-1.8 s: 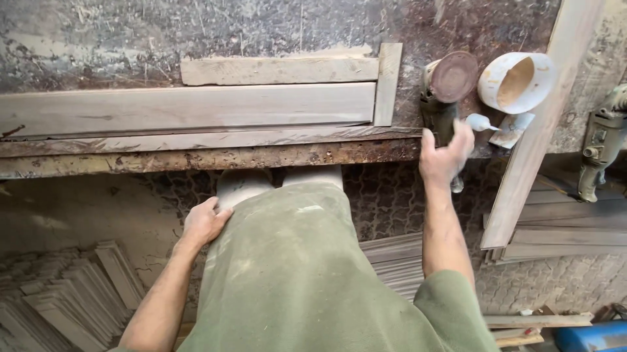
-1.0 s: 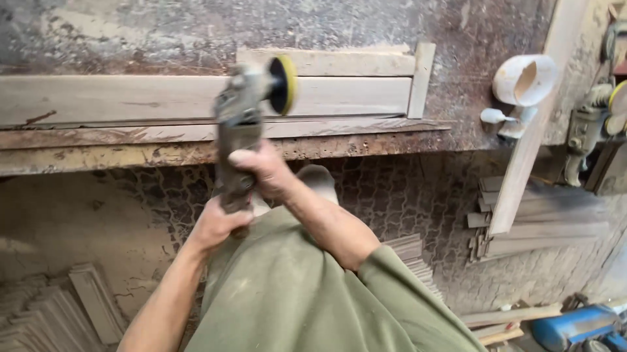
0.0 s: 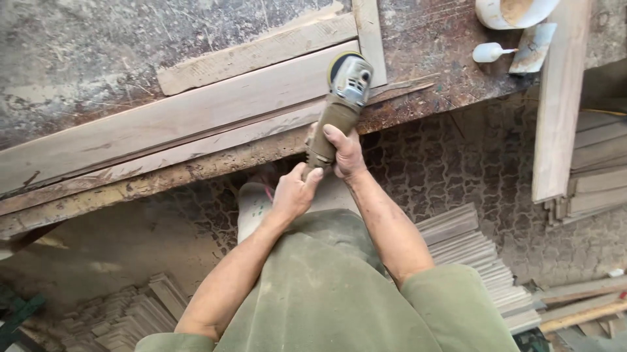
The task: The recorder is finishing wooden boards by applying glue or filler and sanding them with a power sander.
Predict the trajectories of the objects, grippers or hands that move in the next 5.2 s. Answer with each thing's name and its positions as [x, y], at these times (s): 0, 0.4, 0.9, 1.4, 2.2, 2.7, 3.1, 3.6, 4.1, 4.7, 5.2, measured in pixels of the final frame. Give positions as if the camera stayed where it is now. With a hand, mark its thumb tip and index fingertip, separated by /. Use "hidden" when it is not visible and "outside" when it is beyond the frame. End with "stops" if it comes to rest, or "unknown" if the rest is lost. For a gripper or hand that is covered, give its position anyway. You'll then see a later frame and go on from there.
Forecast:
angle grinder sander: [339, 112] [281, 135] [247, 149] [100, 195] [32, 211] outside outside outside outside outside [129, 181]
left hand: [322, 172]/[312, 179] [282, 197]/[283, 208] [255, 202]/[253, 210] [159, 249]/[155, 249] [75, 257]/[88, 261] [19, 281]/[42, 286] [2, 284]/[24, 288] [20, 275]/[47, 277] outside/[30, 279] [61, 249]/[84, 258] [137, 224]/[162, 214]
right hand: [319, 128]/[323, 117] [256, 165]/[270, 142] [251, 165]/[253, 154] [103, 221]/[117, 198] [71, 224]/[79, 205] outside outside outside outside [7, 229]/[23, 210] [187, 164]/[187, 164]

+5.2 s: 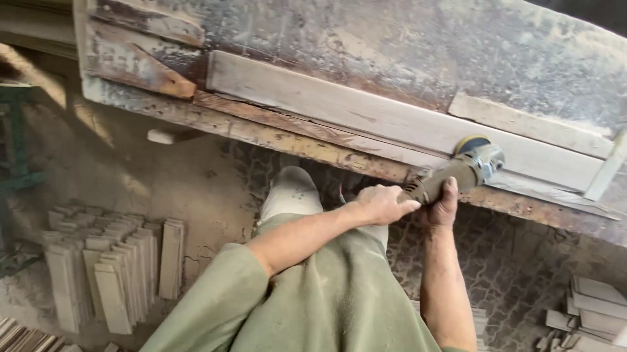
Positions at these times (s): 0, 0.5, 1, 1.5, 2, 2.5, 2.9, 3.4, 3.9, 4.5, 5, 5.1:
angle grinder sander: [457, 173] [231, 128] [365, 160] [551, 224] [464, 265] [549, 270] outside outside stops
pale wooden board: [402, 119] [402, 119] [402, 119] [402, 119] [402, 119] [402, 119] [402, 119] [410, 121] [354, 76] [377, 135] [328, 255] [320, 264]
left hand: [416, 206]/[396, 201] [229, 186]/[230, 202] [358, 216]/[342, 228] [520, 273]/[497, 254] [496, 325]/[479, 313] [522, 337]/[497, 314] [438, 289]/[420, 282] [404, 269]/[396, 267] [404, 287]/[410, 293] [368, 286]/[357, 286] [288, 306]/[284, 285] [285, 308]/[280, 297]
right hand: [448, 175]/[437, 173] [210, 151]/[219, 136] [356, 180]/[362, 166] [548, 235]/[538, 222] [501, 335]/[495, 297] [556, 310]/[555, 291] outside [516, 174]/[521, 154] [408, 95]/[428, 91] [438, 165]/[456, 170] [349, 259]/[373, 242] [331, 267]/[350, 246]

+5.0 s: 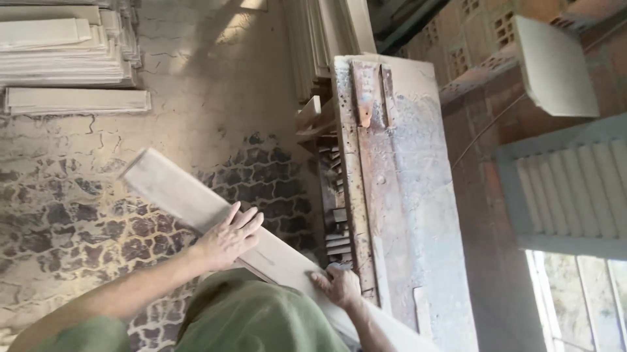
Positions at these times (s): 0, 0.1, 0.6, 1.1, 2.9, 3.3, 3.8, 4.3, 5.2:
pale wooden board: [279, 262] [267, 258] [266, 179] [350, 69] hidden hidden hidden hidden [323, 111]
left hand: [230, 245]/[252, 232] [219, 244]/[231, 234] [200, 218]/[205, 196] [309, 94]/[309, 83] [296, 269]/[301, 262] [321, 336]/[321, 328] outside outside outside
right hand: [312, 277]/[333, 287] [303, 264]/[322, 271] [280, 157]/[293, 162] [374, 69]/[379, 72] [199, 320]/[192, 313] outside outside outside outside

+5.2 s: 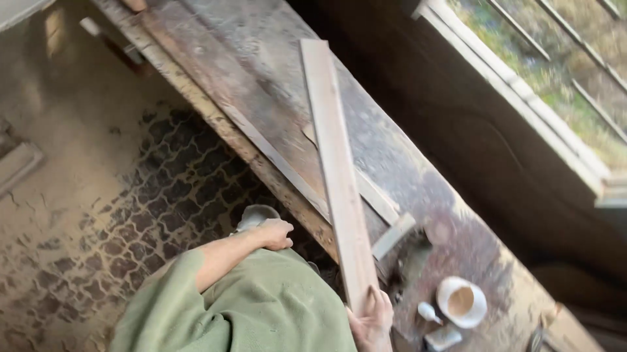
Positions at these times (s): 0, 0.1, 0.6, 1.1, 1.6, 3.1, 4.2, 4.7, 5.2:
pinkish wooden board: [340, 181] [309, 168] [269, 122] [280, 134] [289, 167] [265, 128] stops
small white glue bottle: [427, 312] [427, 312] [427, 312] [427, 312] [427, 312] [312, 230] [151, 161] [137, 81] [146, 80]
white tub of filler powder: [461, 301] [461, 301] [461, 301] [461, 301] [461, 301] [486, 285] [322, 93] [306, 75] [306, 75]
left hand: [288, 240]/[284, 234] [275, 220]/[271, 216] [226, 174]/[223, 174] [259, 114]/[261, 108] [274, 129]/[263, 123] [317, 226]/[304, 220] [143, 131]/[132, 133] [138, 45]/[130, 45] [150, 39]/[143, 40]
right hand: [344, 306]/[373, 286] [329, 281]/[355, 257] [302, 190]/[321, 165] [320, 193]/[335, 172] [340, 264]/[346, 262] [460, 277]/[461, 285] [316, 96]/[316, 99] [264, 65]/[260, 61] [182, 42]/[205, 27]

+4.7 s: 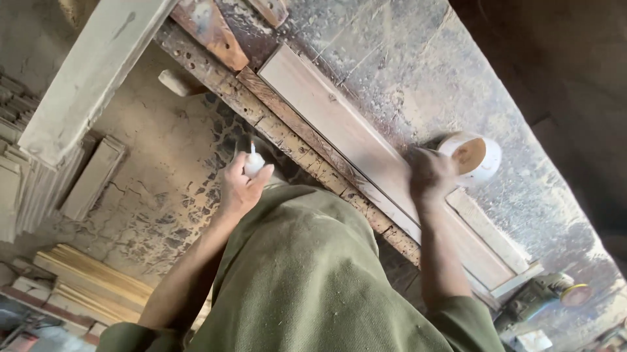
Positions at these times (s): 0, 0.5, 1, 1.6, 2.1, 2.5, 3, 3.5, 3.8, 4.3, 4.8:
small white glue bottle: [253, 164] [265, 156] [273, 114] [303, 123] [304, 123] [308, 125] [312, 125] [311, 119] [307, 121] [316, 119] [320, 114]
left hand: [273, 168]/[260, 164] [283, 157]/[272, 152] [290, 109]/[277, 106] [309, 120]/[299, 120] [313, 124]/[301, 125] [318, 123]/[306, 128] [322, 123]/[310, 128] [324, 117]/[311, 123] [317, 120]/[306, 127] [328, 117]/[315, 123] [336, 110]/[323, 119]
right hand: [415, 155]/[413, 153] [304, 124]/[333, 98] [309, 156]/[340, 123] [351, 178]/[377, 150] [356, 182]/[381, 155] stops

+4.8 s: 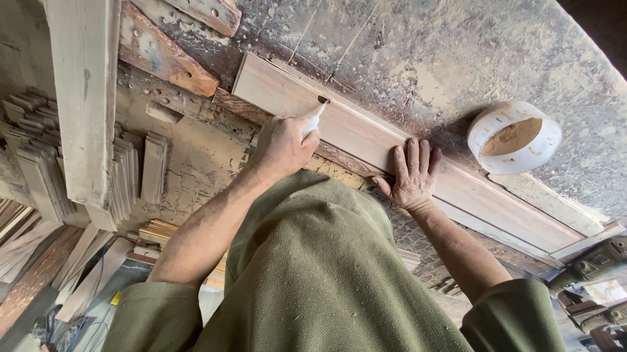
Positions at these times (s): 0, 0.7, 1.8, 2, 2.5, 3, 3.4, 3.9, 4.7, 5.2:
small white glue bottle: [310, 124] [304, 124] [153, 124] [185, 132] [230, 152] [231, 151] [199, 147] [217, 144] [411, 188] [428, 190]
left hand: [319, 133]/[308, 143] [314, 135]/[302, 143] [174, 133]/[160, 140] [202, 139]/[189, 145] [241, 162]/[234, 162] [247, 159]/[232, 162] [217, 155]/[200, 160] [230, 158]/[217, 153] [413, 198]/[397, 189] [428, 196]/[414, 201]
right hand: [373, 176]/[396, 145] [373, 176]/[395, 146] [230, 135]/[233, 90] [402, 154]/[413, 148] [501, 128]/[490, 134] [329, 113]/[331, 110] [296, 127]/[345, 117] [321, 143]/[372, 135] [434, 235]/[442, 240] [512, 245]/[509, 258]

